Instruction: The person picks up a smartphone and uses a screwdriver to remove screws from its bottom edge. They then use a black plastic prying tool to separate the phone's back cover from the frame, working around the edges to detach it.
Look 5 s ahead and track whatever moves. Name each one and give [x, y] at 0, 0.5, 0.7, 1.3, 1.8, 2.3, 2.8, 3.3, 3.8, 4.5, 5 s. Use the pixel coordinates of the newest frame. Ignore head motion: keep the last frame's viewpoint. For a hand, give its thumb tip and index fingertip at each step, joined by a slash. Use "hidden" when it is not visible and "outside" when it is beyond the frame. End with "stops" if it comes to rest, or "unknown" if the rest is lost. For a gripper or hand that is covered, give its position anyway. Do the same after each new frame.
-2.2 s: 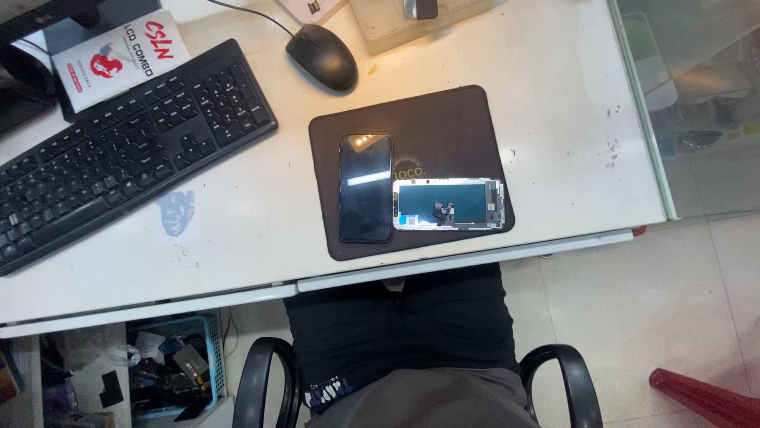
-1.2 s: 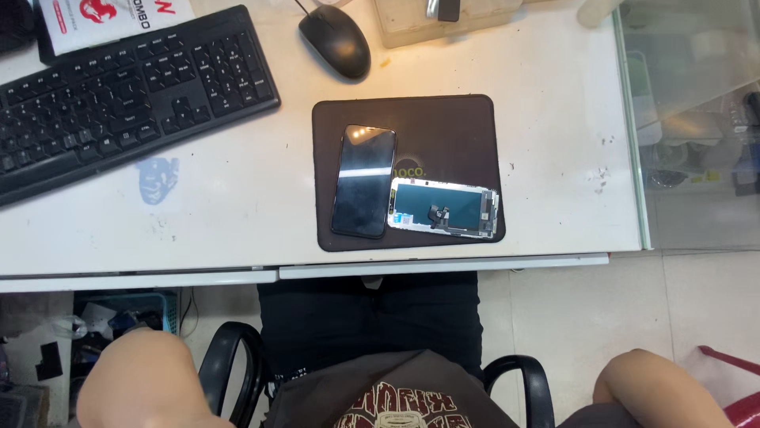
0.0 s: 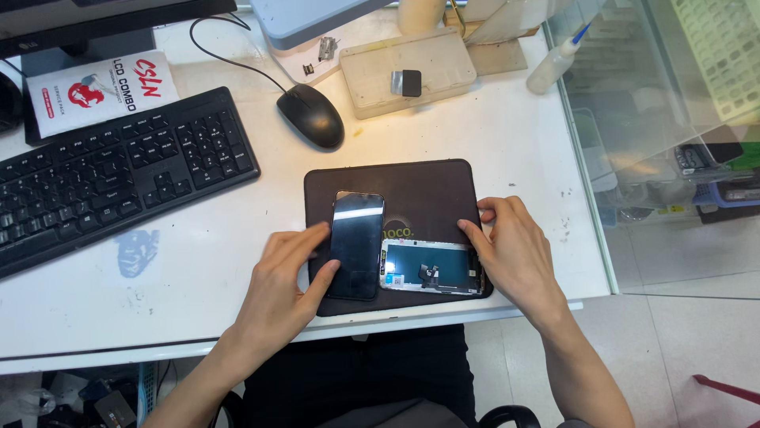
rose-gold smartphone with black screen: [355, 245] [355, 245] [355, 245] [355, 245] [355, 245] [355, 245] [354, 243] [400, 250] [405, 239] [381, 241] [380, 243]
replacement LCD screen panel: [431, 267] [431, 267] [426, 267] [432, 234] [378, 190] [249, 159] [184, 157] [178, 161] stops
left hand: [337, 268]/[327, 236] [369, 216]/[362, 164] [376, 232]/[365, 180] [386, 226]/[382, 187] [355, 232]/[348, 147] [256, 211]/[229, 133] [194, 196]/[160, 142] [271, 220]/[254, 173] [393, 258]/[393, 234] [374, 257]/[367, 237] [375, 262]/[369, 240]
right hand: [464, 224]/[483, 211] [429, 235]/[432, 196] [428, 296]/[425, 226] [437, 275]/[434, 208] [399, 230]/[386, 160] [379, 238]/[366, 160] [361, 311]/[330, 246] [406, 293]/[378, 219] [396, 253]/[408, 215] [396, 104]/[389, 71] [494, 77]/[487, 63]

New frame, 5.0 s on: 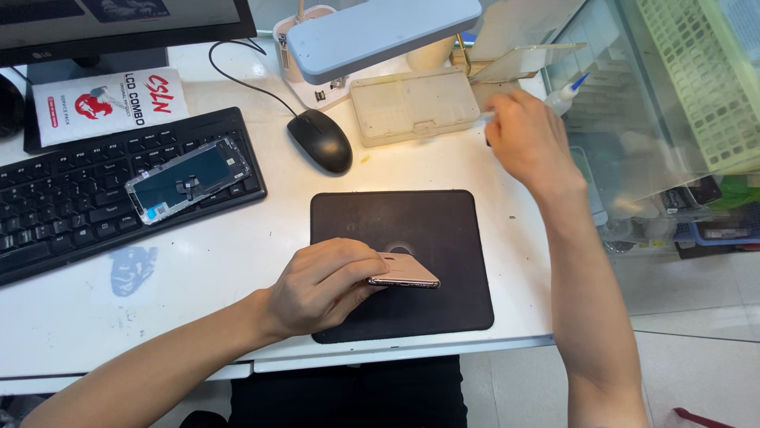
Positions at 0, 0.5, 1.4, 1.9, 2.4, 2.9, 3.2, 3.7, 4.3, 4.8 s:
rose-gold smartphone with black screen: [400, 271] [402, 270] [404, 261] [442, 296] [504, 324] [430, 267] [377, 262] [387, 269] [355, 254] [387, 239]
yellowed translucent hinged plastic box: [414, 105] [413, 114] [414, 138] stops
clear plastic tub of tools: hidden hidden hidden hidden hidden [723, 262] [723, 262] [647, 254] [648, 296] [638, 421]
left hand: [386, 289]/[382, 267] [386, 288]/[384, 266] [390, 272]/[392, 252] [427, 313]/[440, 297] [487, 310]/[493, 304] [410, 251]/[422, 242] [346, 249]/[373, 245] [347, 247]/[381, 249] [323, 237]/[343, 237] [365, 235]/[362, 232]
right hand: [494, 121]/[488, 108] [443, 149]/[431, 87] [495, 114]/[506, 76] [541, 306]/[548, 281] [689, 332]/[686, 321] [608, 230]/[601, 232] [630, 226]/[623, 237] [605, 240]/[611, 241] [622, 309]/[630, 297] outside/[653, 413]

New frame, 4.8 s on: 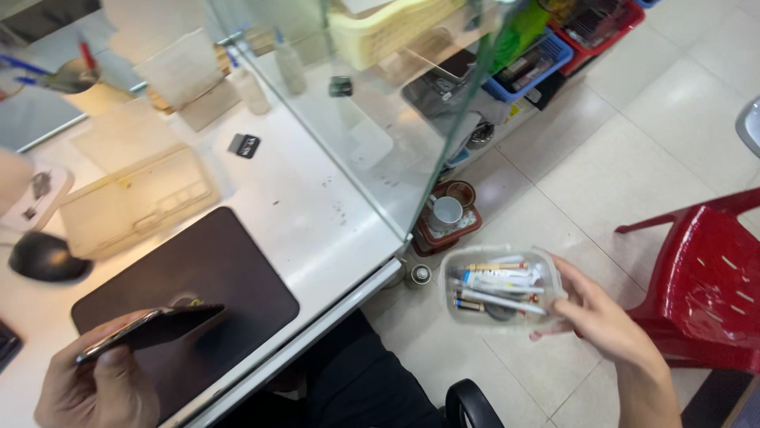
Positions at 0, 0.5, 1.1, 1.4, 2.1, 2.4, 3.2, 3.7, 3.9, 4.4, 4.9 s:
rose-gold smartphone with black screen: [148, 329] [104, 352] [120, 373] [126, 377] [125, 384] [136, 379] [116, 382] [116, 380] [118, 382] [125, 377] [129, 377]
clear plastic tub of tools: [501, 288] [303, 282] [283, 203] [274, 201] [280, 203] stops
left hand: [113, 348]/[114, 344] [83, 364]/[80, 351] [111, 383]/[109, 362] [115, 388]/[112, 371] [95, 398]/[100, 388] [108, 397]/[110, 383] [93, 398]/[90, 383] [96, 397]/[94, 383] [97, 401]/[95, 384] [101, 393]/[100, 382] [107, 390]/[107, 378]
right hand: [543, 298]/[535, 255] [384, 289]/[386, 236] [340, 228]/[360, 181] [336, 234]/[351, 194] [307, 182]/[298, 172] [317, 217]/[317, 211] [294, 204]/[321, 217] [308, 213]/[325, 219] [321, 217]/[337, 218] [300, 226]/[295, 204] [313, 205]/[319, 200]

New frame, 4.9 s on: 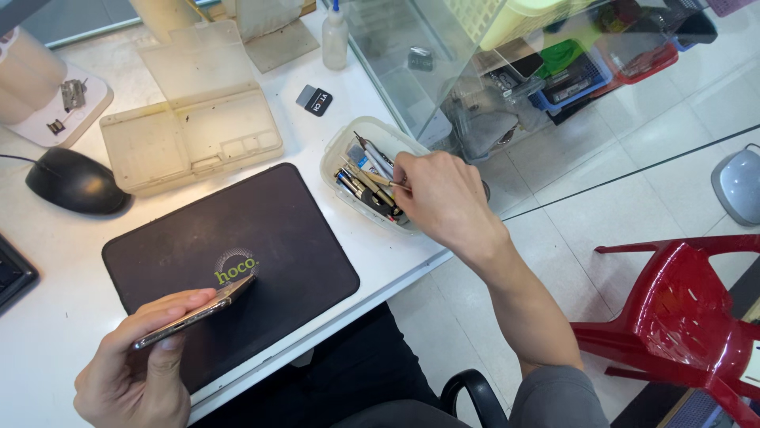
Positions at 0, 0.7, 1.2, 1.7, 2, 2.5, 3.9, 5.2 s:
rose-gold smartphone with black screen: [197, 313] [194, 335] [202, 312] [206, 301] [204, 301] [210, 306] [182, 326] [179, 328]
brass precision screwdriver with red ring: hidden hidden hidden hidden [381, 197] [421, 179] [185, 290] hidden
left hand: [176, 320]/[175, 309] [125, 371]/[147, 344] [175, 328]/[173, 316] [192, 310]/[188, 294] [190, 308]/[186, 290] [206, 312]/[204, 292] [195, 336]/[194, 309] [197, 333]/[194, 305]
right hand: [396, 184]/[402, 181] [395, 218]/[396, 212] [391, 223]/[402, 218] [391, 223]/[405, 223] [389, 211]/[405, 222] [430, 175]/[439, 169] [187, 309]/[144, 246] [124, 400]/[108, 371]

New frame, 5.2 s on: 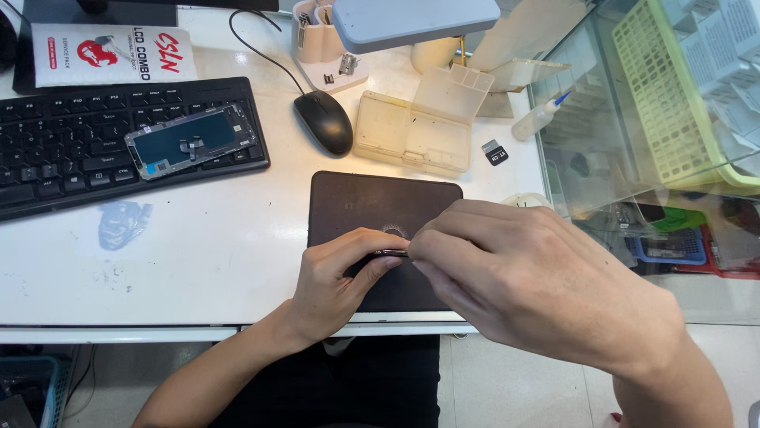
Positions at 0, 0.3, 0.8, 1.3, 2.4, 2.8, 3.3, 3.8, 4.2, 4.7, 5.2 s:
left hand: [397, 264]/[406, 244] [396, 261]/[406, 243] [394, 259]/[404, 243] [393, 259]/[404, 245] [388, 254]/[398, 239] stops
right hand: [423, 279]/[430, 255] [435, 275]/[438, 257] [456, 276]/[426, 254] [451, 277]/[424, 252] [403, 268]/[437, 260] [414, 269]/[418, 250] [415, 270]/[420, 245] [416, 269]/[421, 243] [437, 264]/[410, 234] [408, 265]/[408, 232] [417, 258]/[397, 219]

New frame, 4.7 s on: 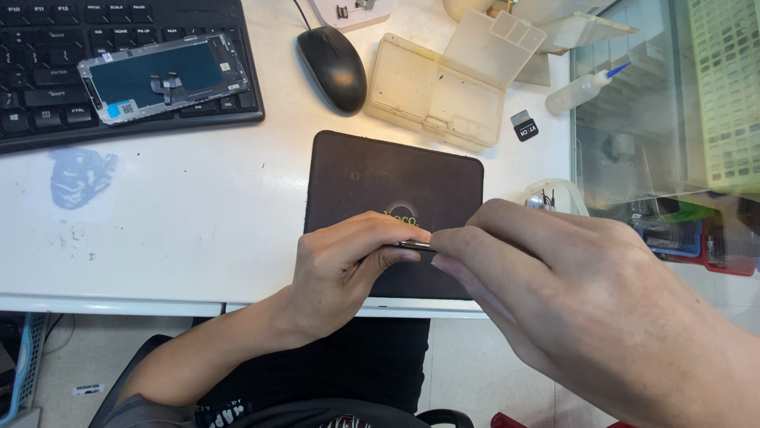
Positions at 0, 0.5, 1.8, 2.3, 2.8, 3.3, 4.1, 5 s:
rose-gold smartphone with black screen: [406, 246] [409, 247] [407, 245] [401, 246] [398, 245] [391, 249] [408, 249] [420, 249]
brass precision screwdriver with red ring: hidden [455, 255] [509, 251] [514, 266] [510, 259] [505, 268] [520, 268] [491, 264]
right hand: [447, 286]/[451, 244] [461, 280]/[442, 229] [474, 277]/[426, 213] [472, 285]/[430, 216] [493, 280]/[433, 223] [486, 302]/[430, 233] [459, 291]/[437, 228] [454, 298]/[438, 205]

